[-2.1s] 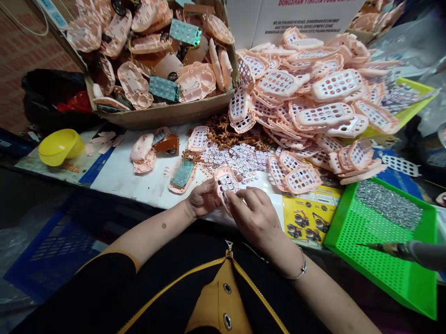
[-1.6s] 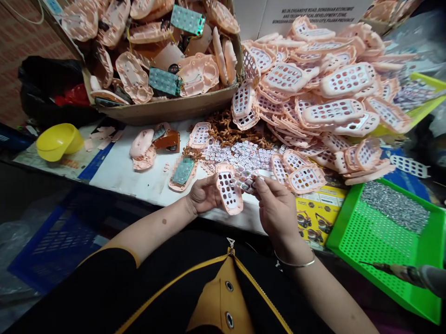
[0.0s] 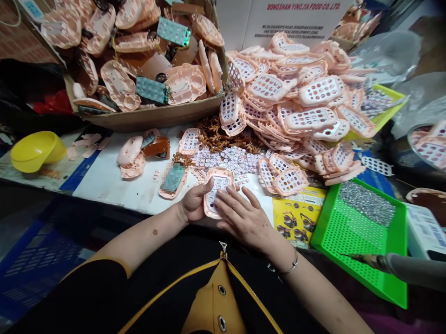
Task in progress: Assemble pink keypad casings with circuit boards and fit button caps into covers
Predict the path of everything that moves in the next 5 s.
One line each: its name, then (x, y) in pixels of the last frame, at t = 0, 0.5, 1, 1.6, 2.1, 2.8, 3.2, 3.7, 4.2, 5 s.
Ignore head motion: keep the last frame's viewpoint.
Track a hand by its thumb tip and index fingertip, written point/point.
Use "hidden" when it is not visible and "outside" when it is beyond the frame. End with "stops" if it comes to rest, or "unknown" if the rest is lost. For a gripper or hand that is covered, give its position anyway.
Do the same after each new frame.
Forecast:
pink toy phone keypad cover: (218, 192) (202, 185) (154, 181) (172, 193) (200, 198) (212, 201) (212, 199) (274, 196) (269, 186) (269, 186)
pink toy phone keypad cover: (267, 174) (267, 174) (267, 174) (267, 174) (267, 174) (267, 174) (267, 174) (267, 174) (245, 181) (203, 194)
pink toy phone keypad cover: (291, 181) (304, 176) (306, 184) (306, 184) (306, 184) (306, 184) (306, 184) (306, 184) (304, 191) (307, 188)
white button cap sheet: (219, 189) (202, 183) (152, 178) (172, 190) (200, 196) (211, 198) (212, 197) (273, 194) (269, 185) (269, 185)
left hand: (212, 179)/(234, 187) (186, 161)/(213, 166) (109, 164)/(158, 152) (136, 187)/(181, 171) (175, 187)/(209, 183) (192, 191)/(222, 188) (195, 187)/(225, 188) (217, 179)/(240, 190) (219, 180)/(240, 191) (176, 194)/(211, 170)
right hand: (224, 216)/(217, 199) (266, 178)/(268, 169) (225, 178)/(219, 175) (201, 192)/(199, 189) (244, 200)/(242, 201) (222, 219)/(215, 222) (224, 227)/(214, 221) (280, 209)/(277, 208) (285, 185)/(286, 188) (226, 212)/(216, 211)

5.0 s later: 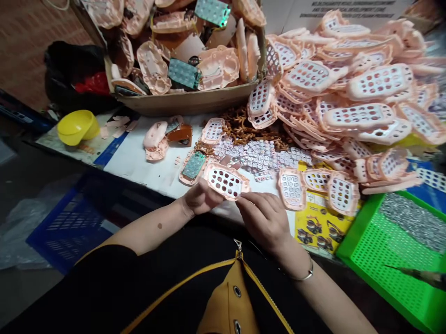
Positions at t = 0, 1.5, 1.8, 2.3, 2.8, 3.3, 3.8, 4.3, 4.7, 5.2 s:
pink toy phone keypad cover: (226, 182) (219, 190) (220, 189) (214, 190) (216, 190) (215, 190) (218, 190) (221, 191) stops
white button cap sheet: hidden (262, 175) (262, 175) (264, 175) (253, 190) (250, 189) (246, 188) (248, 182) (218, 189) (219, 192)
left hand: (202, 177)/(235, 160) (208, 168)/(230, 178) (207, 168)/(230, 178) (202, 170)/(224, 170) (204, 172)/(227, 171) (204, 174)/(226, 172) (206, 173)/(226, 173) (206, 174)/(228, 175) (206, 177)/(230, 175) (205, 181)/(229, 178)
right hand: (247, 203)/(237, 201) (226, 208)/(219, 205) (224, 210)/(216, 206) (258, 183)/(260, 180) (260, 199)/(262, 189) (261, 187)/(253, 179) (261, 204)/(247, 194) (258, 187)/(256, 183) (225, 205)/(214, 197) (220, 217)/(214, 197)

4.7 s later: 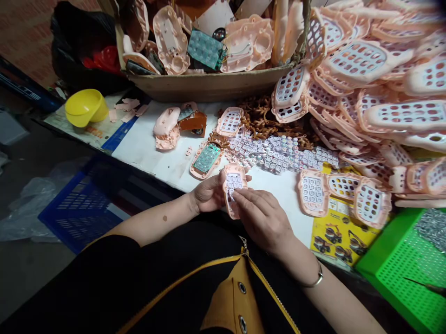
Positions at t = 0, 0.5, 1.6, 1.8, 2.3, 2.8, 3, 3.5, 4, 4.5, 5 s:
pink toy phone keypad cover: (234, 189) (234, 191) (311, 190) (311, 189) (329, 198) (366, 212) stops
pink toy phone keypad cover: (371, 203) (371, 203) (371, 203) (371, 203) (445, 199) (335, 146) (307, 133) (241, 182) (224, 179) (201, 177) (213, 181)
pink toy phone keypad cover: (344, 186) (344, 186) (344, 186) (353, 180) outside (348, 141) (281, 145) (279, 173) stops
white button cap sheet: (234, 186) (234, 190) (314, 188) (314, 188) (331, 197) (365, 210) stops
left hand: (224, 172)/(246, 172) (223, 177)/(246, 175) (320, 194)/(316, 185) (315, 195)/(314, 181) (330, 203)/(335, 192) (310, 208)/(312, 201) (272, 204)/(272, 199) (228, 154)/(258, 180) (229, 218)/(233, 162) (194, 177)/(211, 153) (197, 172)/(225, 164)
right hand: (241, 205)/(231, 195) (234, 216)/(229, 195) (351, 201)/(347, 185) (358, 193)/(345, 194) outside (333, 164)/(318, 162) (312, 147)/(297, 145) (250, 200)/(241, 196) (227, 211)/(221, 195) (242, 177)/(242, 179) (229, 204)/(221, 200)

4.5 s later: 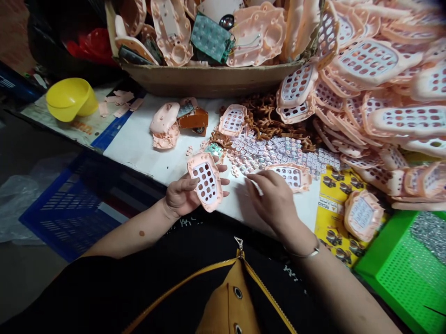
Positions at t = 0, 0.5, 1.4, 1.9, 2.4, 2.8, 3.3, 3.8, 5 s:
pink toy phone keypad cover: (206, 181) (217, 185) (223, 186) (223, 186) (218, 180) (224, 188) (242, 196) (239, 198) (375, 213)
pink toy phone keypad cover: (289, 177) (289, 177) (289, 177) (289, 177) (289, 177) (289, 177) (289, 177) (289, 177) (297, 171)
white button cap sheet: hidden hidden hidden hidden (246, 199) (270, 192) (249, 194) (243, 197) (376, 212)
left hand: (199, 182)/(215, 155) (202, 177)/(229, 166) (210, 175)/(235, 168) (209, 176)/(235, 167) (204, 174)/(229, 161) (212, 178)/(239, 171) (238, 186)/(254, 192) (236, 194)/(256, 193) (254, 180)/(255, 175)
right hand: (247, 180)/(246, 182) (235, 210)/(227, 206) (251, 176)/(253, 168) (268, 173)/(262, 167) (250, 193)/(257, 197) (285, 191)/(278, 190) (262, 214)/(255, 204) (247, 222)/(241, 210) (294, 189)/(288, 185)

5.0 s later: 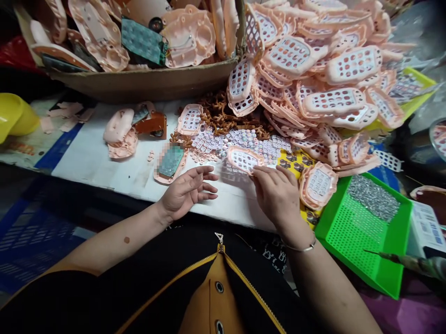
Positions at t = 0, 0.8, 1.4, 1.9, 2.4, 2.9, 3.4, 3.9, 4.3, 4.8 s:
pink toy phone keypad cover: (245, 160) (215, 175) (178, 204) (153, 194) (156, 197) (171, 230) (226, 212) (218, 198) (199, 191) (194, 197)
white button cap sheet: hidden hidden (228, 176) (236, 171) (237, 173) (239, 176) (240, 179) (240, 179) (233, 173) (247, 182)
left hand: (206, 176)/(212, 170) (191, 172)/(211, 183) (176, 175)/(205, 182) (152, 185)/(181, 173) (159, 192)/(185, 176) (165, 202)/(183, 193) (210, 193)/(229, 180) (200, 186)/(224, 176) (183, 181)/(209, 167) (184, 189)/(210, 171)
right hand: (251, 177)/(246, 174) (236, 188)/(230, 188) (238, 195)/(231, 181) (234, 178)/(236, 176) (215, 171)/(215, 175) (211, 179)/(211, 181) (233, 207)/(224, 209) (222, 236)/(218, 213) (239, 184)/(237, 175) (253, 181)/(250, 180)

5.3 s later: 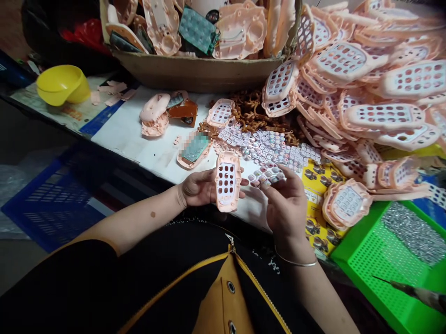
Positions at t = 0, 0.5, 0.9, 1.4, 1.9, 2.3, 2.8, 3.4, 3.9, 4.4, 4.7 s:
pink toy phone keypad cover: (227, 182) (226, 180) (227, 182) (225, 178) (358, 184) (346, 199) (351, 202) (357, 206) stops
pink toy phone keypad cover: hidden hidden hidden hidden hidden hidden hidden (318, 117) (216, 179) (205, 173) (206, 174)
white button cap sheet: (267, 175) (225, 179) (227, 180) (224, 176) (360, 182) (351, 196) (353, 200) (356, 205) stops
left hand: (216, 171)/(240, 174) (216, 166)/(233, 174) (217, 171)/(234, 178) (213, 169)/(235, 171) (225, 173)/(246, 173) (225, 177)/(246, 176) (220, 178)/(242, 177) (222, 179)/(240, 176) (203, 151)/(234, 172) (193, 146)/(225, 160) (197, 151)/(223, 163)
right hand: (261, 184)/(274, 168) (237, 191)/(225, 182) (222, 196)/(226, 175) (221, 201)/(221, 177) (338, 196)/(339, 179) (336, 193)/(350, 181) (301, 108)/(299, 111) (327, 126)/(319, 122) (237, 204)/(220, 195) (240, 155)/(238, 160) (252, 157)/(249, 159)

